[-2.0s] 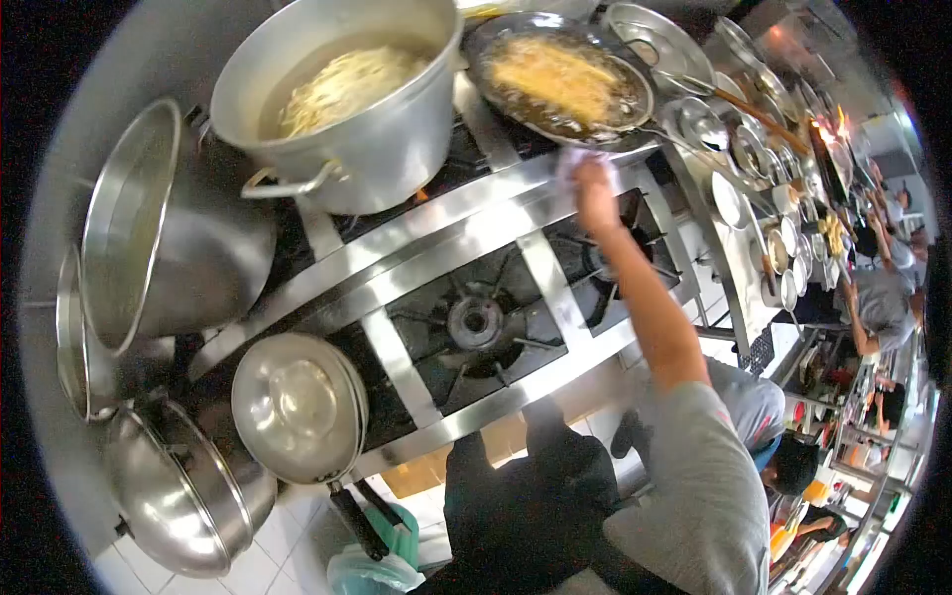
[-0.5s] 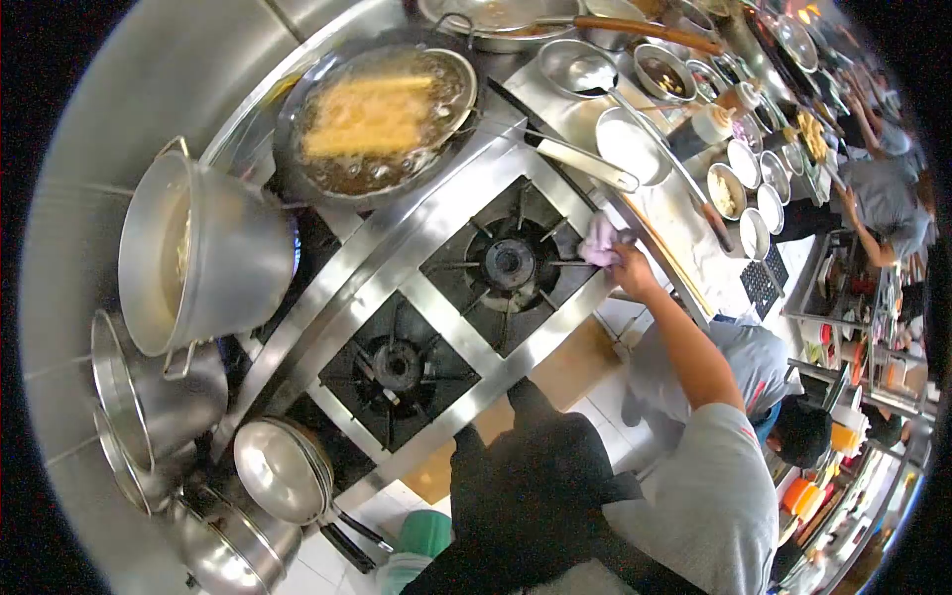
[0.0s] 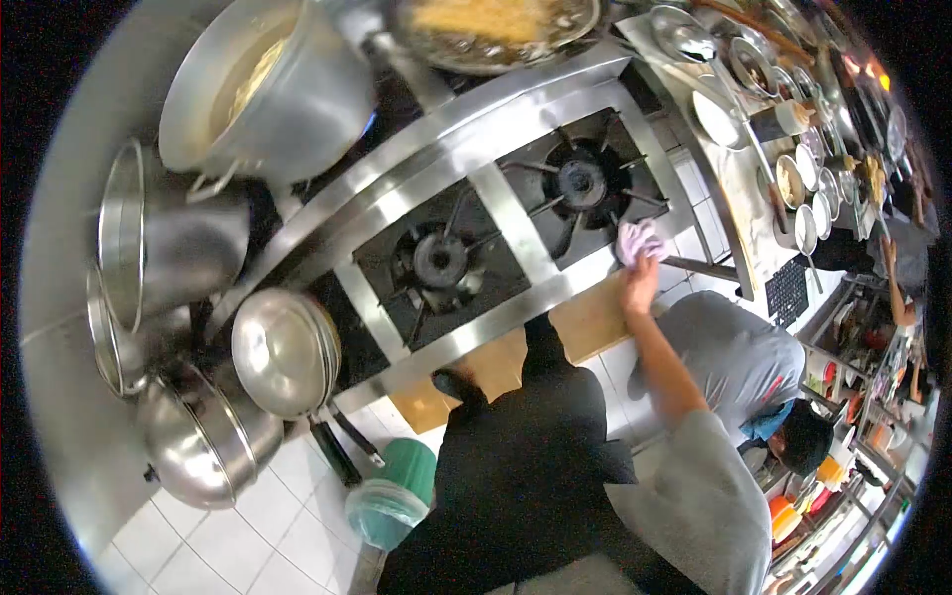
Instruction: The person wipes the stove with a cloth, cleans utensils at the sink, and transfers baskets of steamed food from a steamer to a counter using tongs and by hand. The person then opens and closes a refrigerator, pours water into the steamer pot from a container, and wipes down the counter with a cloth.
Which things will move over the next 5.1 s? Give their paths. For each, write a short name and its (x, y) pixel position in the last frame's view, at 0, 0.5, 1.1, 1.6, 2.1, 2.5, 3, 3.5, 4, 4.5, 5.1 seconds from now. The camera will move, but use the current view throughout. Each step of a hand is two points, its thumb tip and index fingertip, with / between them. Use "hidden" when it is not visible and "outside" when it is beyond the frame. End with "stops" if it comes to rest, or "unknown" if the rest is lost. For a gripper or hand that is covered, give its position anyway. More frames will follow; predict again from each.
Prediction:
pink cloth: (640, 242) (380, 416) (398, 209) (280, 245) (257, 320) (358, 235) (297, 299) (454, 233) (703, 407) (768, 285) hidden
stack of steel frying pans: (284, 353) (284, 353) (276, 367) (302, 419) (311, 417) (307, 417) (303, 411) (280, 350) (270, 349) stops
right hand: (627, 271)/(637, 251) (387, 434)/(378, 419) (423, 194)/(425, 171) (299, 261)/(279, 257) (276, 316)/(266, 324) (379, 237)/(361, 226) (296, 298)/(290, 299) (486, 231)/(482, 223) (738, 402)/(745, 381) (674, 286)/(673, 269) (451, 479)/(453, 468)

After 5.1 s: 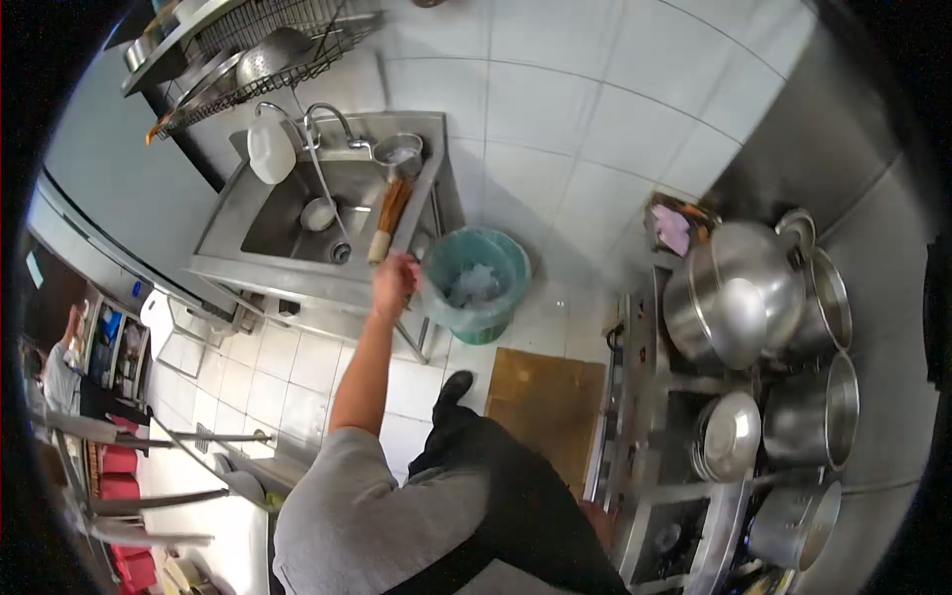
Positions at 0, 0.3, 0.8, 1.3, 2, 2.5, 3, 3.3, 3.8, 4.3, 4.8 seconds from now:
small steel bowl: (317, 214) (317, 214) (317, 214) (317, 214) (329, 222) (339, 229) (352, 196) (344, 202) (329, 214) (330, 208) (329, 193)
bamboo scrubbing brush: (390, 217) (390, 217) (390, 217) (390, 217) (390, 217) (390, 217) (389, 216) (375, 205) (341, 223) (348, 210) (342, 231)
left hand: (395, 253)/(412, 259) (346, 173)/(364, 182) (358, 155)/(370, 165) (317, 209)/(324, 211) unknown
right hand: (582, 502)/(580, 501) (550, 486)/(544, 487) (543, 494)/(535, 497) (558, 424)/(553, 429) unknown

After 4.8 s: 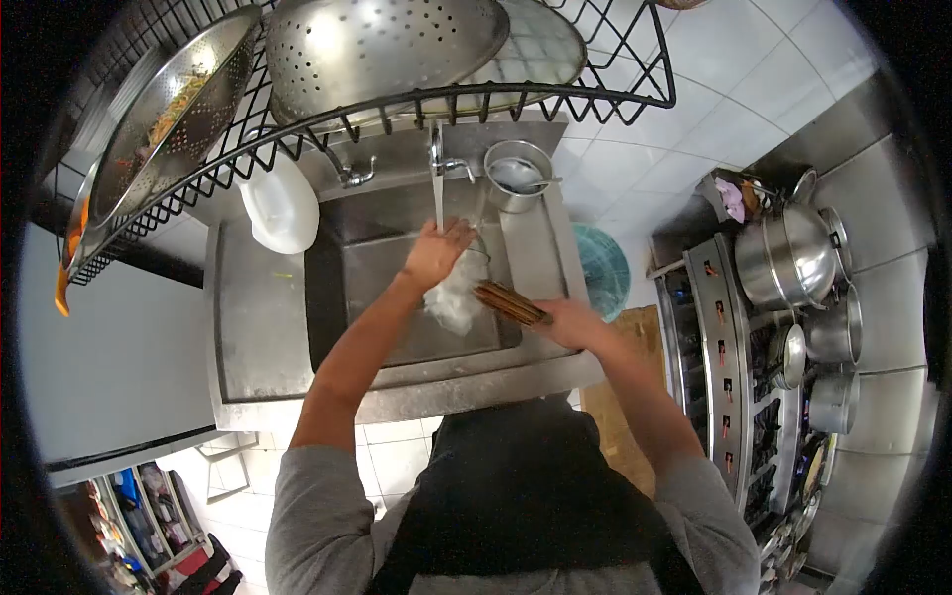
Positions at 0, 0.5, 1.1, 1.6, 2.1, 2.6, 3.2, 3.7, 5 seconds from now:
small steel bowl: (464, 256) (471, 283) (461, 233) (430, 252) (247, 291) (241, 261) stops
bamboo scrubbing brush: (518, 308) (494, 257) (542, 278) (541, 272) (541, 270) (548, 250) (552, 262) stops
left hand: (451, 245)/(468, 232) (446, 272)/(450, 257) (457, 222)/(479, 204) (440, 243)/(440, 232) (267, 322)/(259, 324) (412, 284)/(422, 289) (443, 140)/(457, 157) (627, 286)/(614, 268) (556, 395)/(558, 393)
right hand: (535, 328)/(531, 306) (509, 295)/(516, 259) (548, 323)/(554, 286) (548, 328)/(545, 293) (552, 342)/(558, 304) (551, 301)/(566, 271) (630, 463)/(633, 458) (624, 511)/(620, 509) (693, 401)/(687, 399)

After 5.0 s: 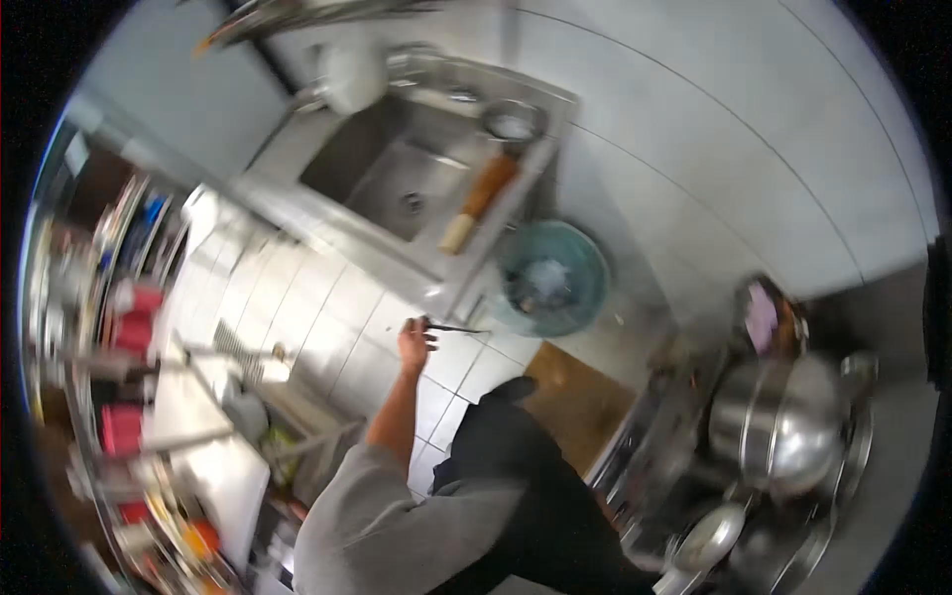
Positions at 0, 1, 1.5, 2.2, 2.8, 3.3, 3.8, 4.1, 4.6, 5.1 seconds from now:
metal tongs: (451, 327) (606, 483) (720, 566) (672, 574) outside (747, 568) (823, 515) (834, 454) (837, 435) (760, 583)
domed steel steamer lid: (788, 424) (788, 424) (788, 424) (790, 420) (853, 433) (842, 477) (826, 520) stops
bamboo basket of three dumplings: hidden hidden hidden hidden (789, 387) (789, 387) (789, 387) (789, 387) (804, 388) (778, 521)
left hand: (420, 320)/(426, 324) (518, 442)/(529, 427) (533, 356)/(529, 351) (847, 435)/(853, 437) unknown
right hand: (577, 490)/(575, 484) (597, 511)/(596, 492) (737, 563)/(731, 561) outside/(683, 587) outside unknown

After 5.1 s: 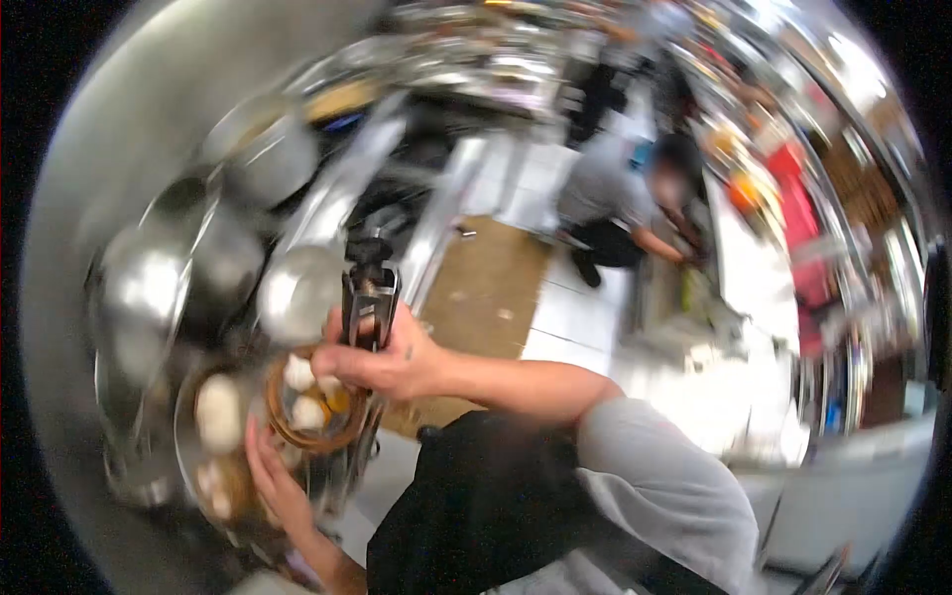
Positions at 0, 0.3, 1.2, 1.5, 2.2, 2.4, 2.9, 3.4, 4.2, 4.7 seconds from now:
metal tongs: (367, 320) (694, 311) (783, 275) (633, 257) (186, 439) (169, 470) (150, 466) (513, 255) (799, 247) (798, 267)
bamboo basket of three dumplings: (315, 397) (595, 320) (762, 265) (759, 273) stops
bamboo basket of three dumplings: (220, 488) (220, 488) (220, 488) (220, 488) (220, 488) (220, 488) (197, 492) (389, 335) (767, 249) (765, 269)
left hand: (266, 449)/(258, 420) (499, 366)/(490, 340) (460, 418)/(448, 420) (513, 416)/(503, 420) (430, 517)/(432, 520) (435, 524)/(436, 525) (344, 571)/(334, 564) (374, 410)/(330, 379) (508, 379)/(493, 379) (461, 396)/(454, 402)
right hand: (322, 366)/(345, 360) (688, 294)/(681, 304) (781, 260)/(775, 263) (625, 245)/(621, 251) (167, 443)/(183, 453) (155, 477)/(167, 479) (134, 471)/(157, 476) (481, 250)/(489, 267) (802, 230)/(795, 242) (805, 250)/(795, 261)

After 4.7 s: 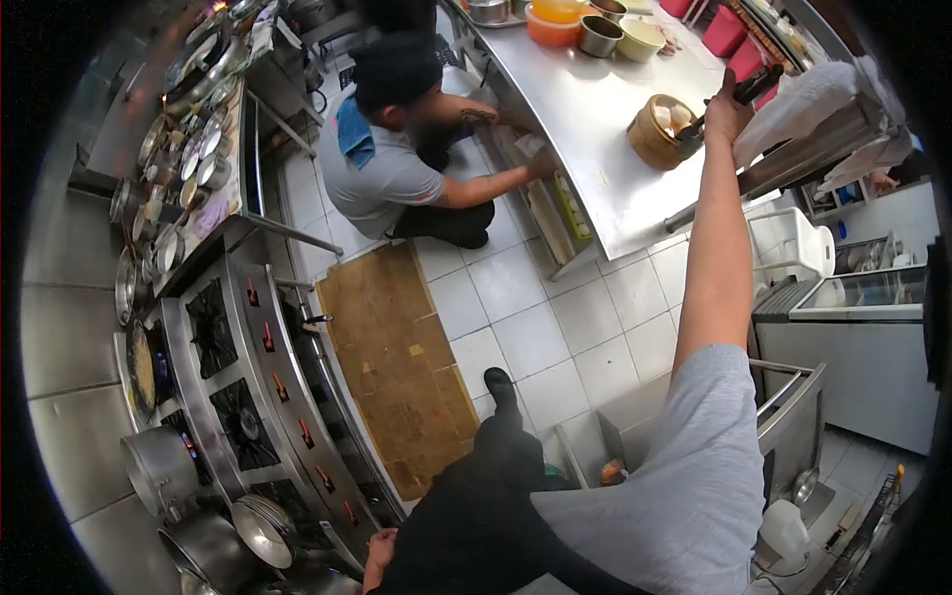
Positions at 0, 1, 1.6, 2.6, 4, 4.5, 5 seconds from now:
metal tongs: (729, 104) outside outside outside hidden outside outside
bamboo basket of three dumplings: (668, 125) hidden hidden outside hidden hidden hidden
metal basket of round dumplings: outside outside outside (348, 556) hidden hidden hidden
left hand: (393, 531)/(395, 534) (453, 562)/(459, 560) (489, 569)/(487, 565) outside/(318, 594) (437, 499)/(430, 498) (426, 541)/(428, 538) outside
right hand: (726, 68)/(716, 94) outside outside outside (786, 250)/(782, 240) outside outside

